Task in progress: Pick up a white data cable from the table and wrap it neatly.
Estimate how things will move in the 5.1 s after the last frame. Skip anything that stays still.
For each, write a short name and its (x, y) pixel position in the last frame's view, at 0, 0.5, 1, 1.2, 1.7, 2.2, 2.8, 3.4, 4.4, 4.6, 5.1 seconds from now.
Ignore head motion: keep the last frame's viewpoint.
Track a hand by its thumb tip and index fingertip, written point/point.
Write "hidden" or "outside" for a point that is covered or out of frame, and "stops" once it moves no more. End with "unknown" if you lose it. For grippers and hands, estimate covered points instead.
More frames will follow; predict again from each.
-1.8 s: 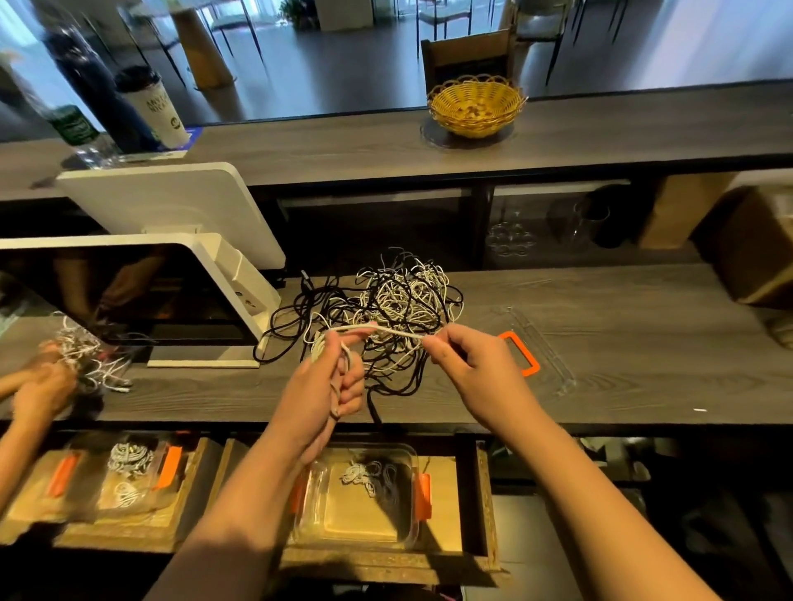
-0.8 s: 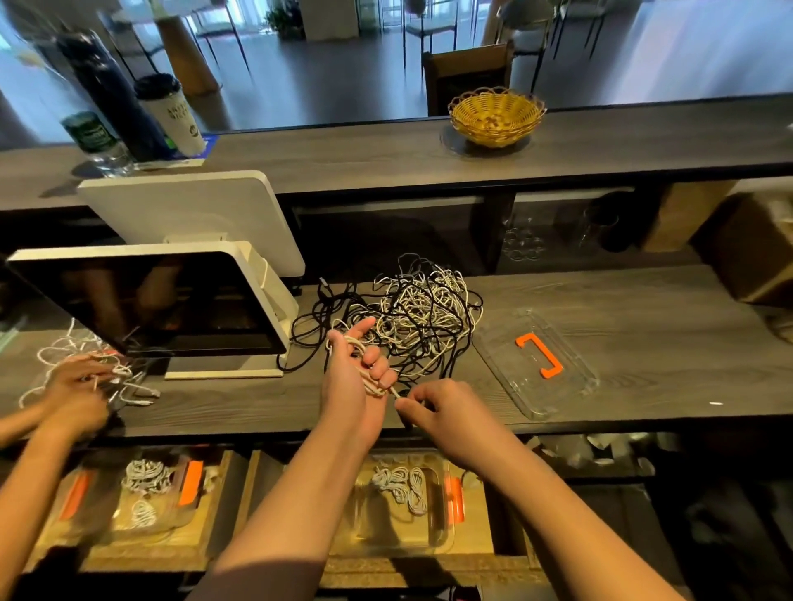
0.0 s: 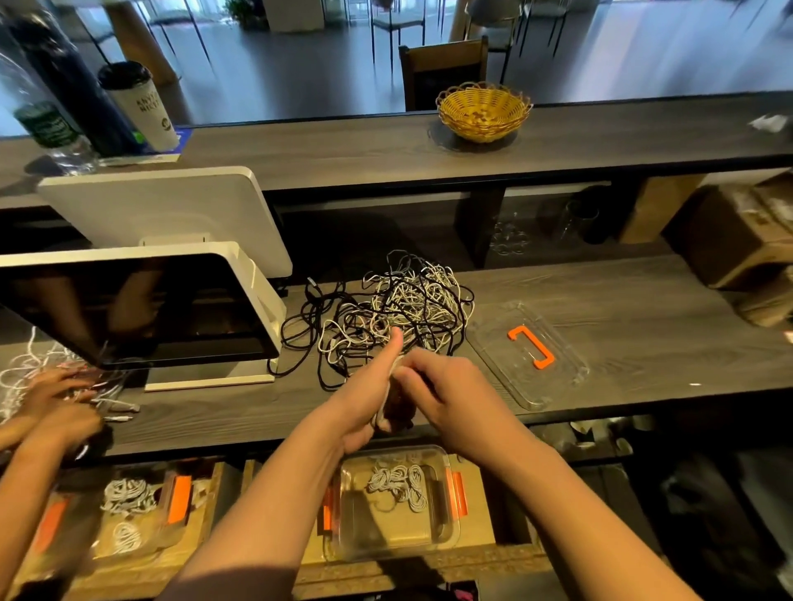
white data cable: (385, 397) (419, 394) (398, 367) (391, 352) (393, 330) (426, 321) (438, 334) (460, 362) (440, 360) (465, 373) (453, 338)
left hand: (405, 328)/(435, 380) (453, 407)/(454, 451) (408, 334)/(439, 339) (368, 306)/(416, 298) (394, 280)/(414, 317) (437, 278)/(470, 314) (419, 299)/(433, 286) (463, 323)/(447, 367) (427, 328)/(424, 364) (454, 342)/(449, 383) (437, 309)/(454, 351)
right hand: (393, 371)/(393, 385) (437, 351)/(468, 355) (445, 344)/(453, 366) (440, 345)/(439, 371) (424, 346)/(422, 384) (435, 343)/(430, 344) (441, 338)/(435, 342) (465, 356)/(458, 371) (448, 373)/(457, 397) (474, 333)/(470, 348) (478, 339)/(476, 354)

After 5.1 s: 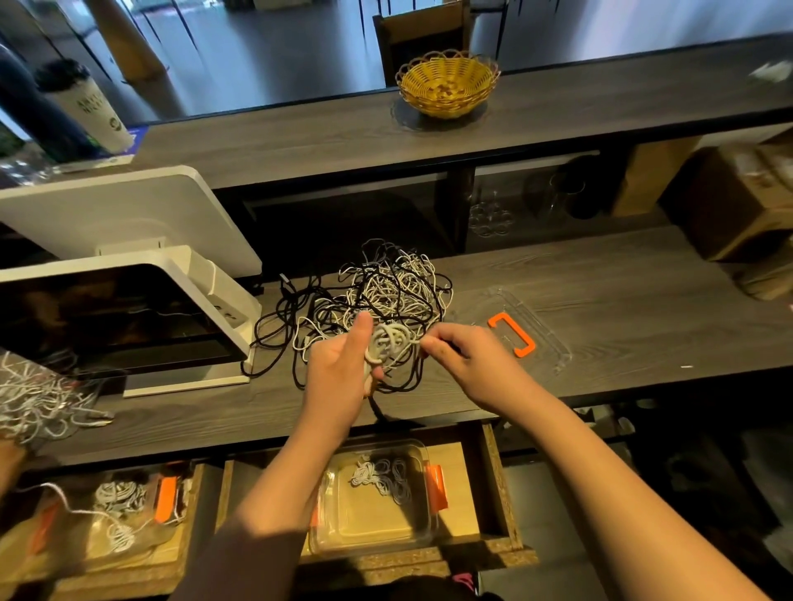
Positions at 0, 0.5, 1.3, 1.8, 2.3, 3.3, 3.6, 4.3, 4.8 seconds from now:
white data cable: (389, 343) (385, 330) (401, 369) (403, 343) (371, 325) (424, 362) (425, 355) (418, 359) (395, 341)
left hand: (366, 315)/(386, 359) (372, 326)/(381, 339) (396, 377)/(403, 378) (386, 354)/(398, 344) (359, 329)/(363, 327) (414, 366)/(419, 356) (414, 360)/(418, 341) (406, 361)/(397, 342) (380, 339)/(380, 328)
right hand: (421, 341)/(420, 358) (402, 382)/(407, 402) (407, 341)/(398, 350) (416, 338)/(408, 347) (396, 366)/(384, 363) (419, 315)/(413, 311) (422, 313)/(408, 306) (418, 336)/(400, 335) (401, 343)/(392, 322)

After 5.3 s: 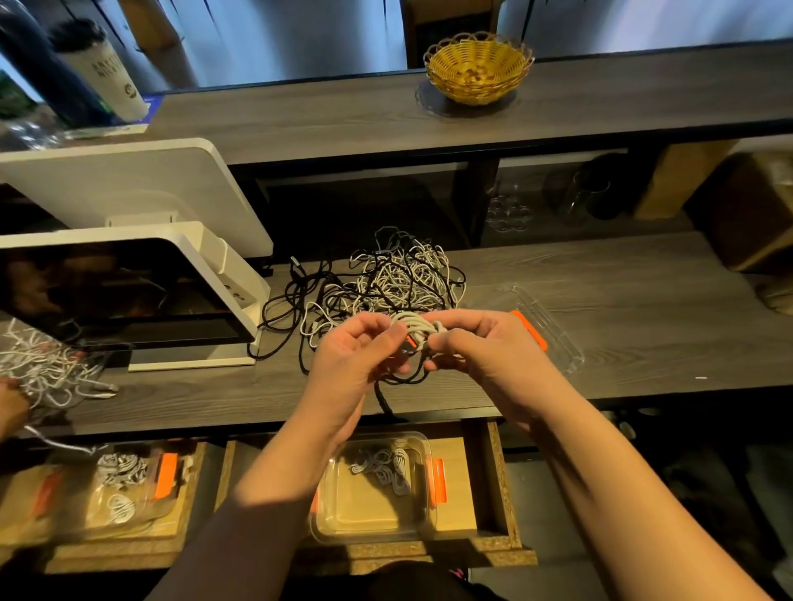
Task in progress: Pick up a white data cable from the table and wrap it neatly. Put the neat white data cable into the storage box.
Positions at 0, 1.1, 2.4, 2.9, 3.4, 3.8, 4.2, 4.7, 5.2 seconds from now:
white data cable: (415, 331) (428, 335) (381, 453) (386, 482) stops
white data cable: hidden hidden hidden hidden hidden (359, 306) (367, 293) (387, 249) (376, 222)
left hand: (401, 328)/(400, 330) (416, 339)/(431, 376) (368, 451)/(372, 453) (336, 400)/(341, 410) (341, 317)/(350, 313) (352, 310)/(355, 314) (366, 294)/(366, 299) (387, 256)/(381, 267) (365, 230)/(357, 251)
right hand: (431, 344)/(414, 325) (453, 337)/(435, 340) (382, 449)/(396, 440) (381, 384)/(391, 383) (367, 319)/(363, 314) (368, 312)/(364, 294) (372, 289)/(373, 287) (396, 249)/(395, 265) (390, 218)/(389, 225)

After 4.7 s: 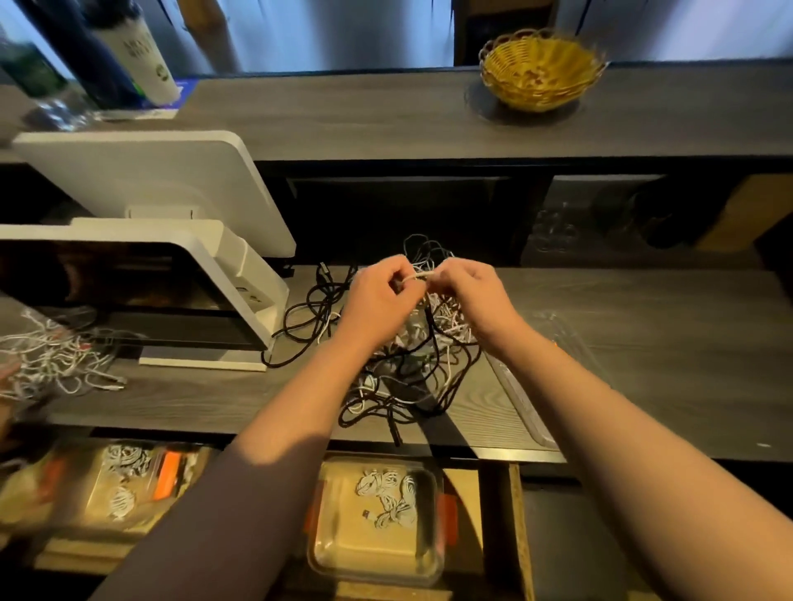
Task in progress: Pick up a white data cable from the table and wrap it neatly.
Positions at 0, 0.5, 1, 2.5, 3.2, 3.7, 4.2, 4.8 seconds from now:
white data cable: (421, 274) (412, 243) (392, 249) (345, 262) (373, 264) (375, 266) (324, 245) (357, 276)
left hand: (420, 281)/(412, 294) (399, 250)/(387, 273) (363, 232)/(352, 269) (330, 236)/(331, 266) (344, 270)/(339, 274) (356, 235)/(341, 285) (275, 205)/(283, 252) (332, 285)/(328, 286)
right hand: (433, 276)/(428, 293) (429, 241)/(427, 250) (425, 250)/(424, 262) (370, 274)/(377, 276) (403, 236)/(397, 253) (391, 262)/(399, 273) (419, 242)/(425, 260) (417, 246)/(413, 259)

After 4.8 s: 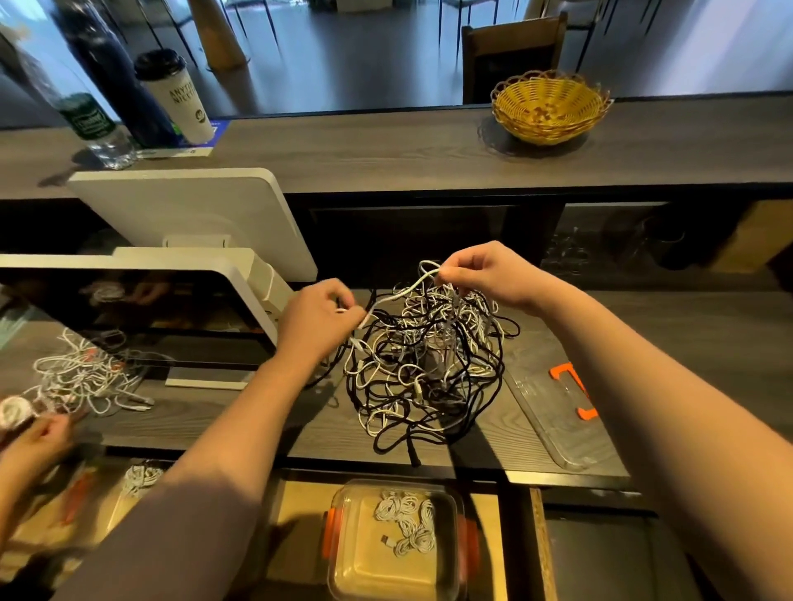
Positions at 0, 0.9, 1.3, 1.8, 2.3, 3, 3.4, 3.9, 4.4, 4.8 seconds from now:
white data cable: (382, 300) (387, 291) (369, 284) (416, 283) (420, 297) (401, 305) (398, 291) (391, 295) (406, 291) (382, 274)
left hand: (358, 308)/(354, 309) (376, 243)/(360, 287) (340, 254)/(333, 292) (434, 279)/(414, 311) (410, 271)/(387, 310) (376, 274)/(361, 318) (376, 252)/(365, 297) (359, 255)/(348, 302) (391, 239)/(409, 265) (359, 217)/(382, 252)
right hand: (439, 272)/(435, 284) (438, 311)/(445, 319) (452, 275)/(452, 282) (429, 284)/(425, 278) (444, 313)/(447, 314) (443, 322)/(450, 314) (454, 313)/(453, 306) (448, 326)/(458, 319) (453, 337)/(449, 329) (476, 326)/(477, 323)

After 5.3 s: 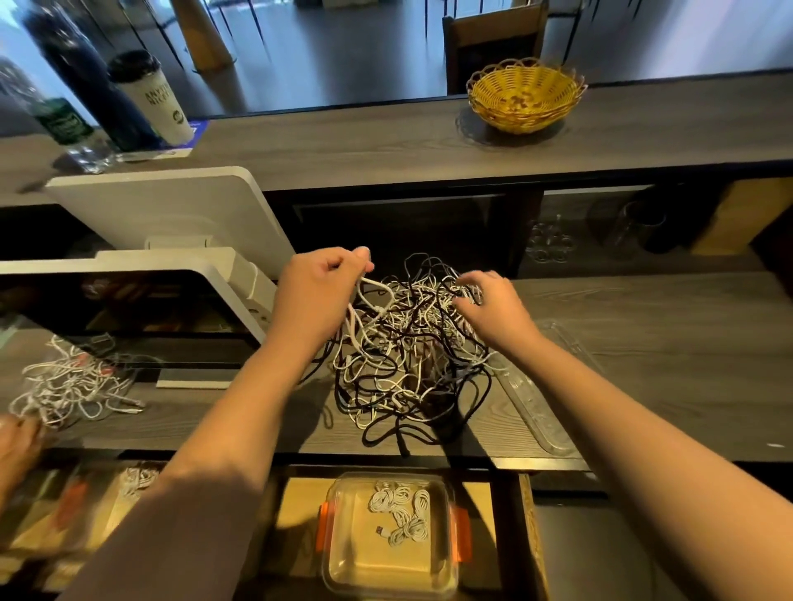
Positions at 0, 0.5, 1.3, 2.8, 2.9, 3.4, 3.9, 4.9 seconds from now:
white data cable: (368, 301) (433, 324) (461, 381) (345, 406) (333, 407) (338, 431) (366, 454) (394, 458)
left hand: (364, 243)/(379, 262) (429, 293)/(436, 300) (454, 360)/(460, 410) (305, 351)/(362, 389) (292, 347)/(351, 382) (313, 355)/(366, 380) (378, 377)/(428, 462) (409, 418)/(441, 420)
right hand: (455, 296)/(456, 278) (459, 333)/(463, 317) (468, 368)/(473, 396) (369, 422)/(361, 471) (357, 429)/(355, 479) (331, 482)/(347, 508) (359, 453)/(361, 446) (434, 415)/(441, 422)

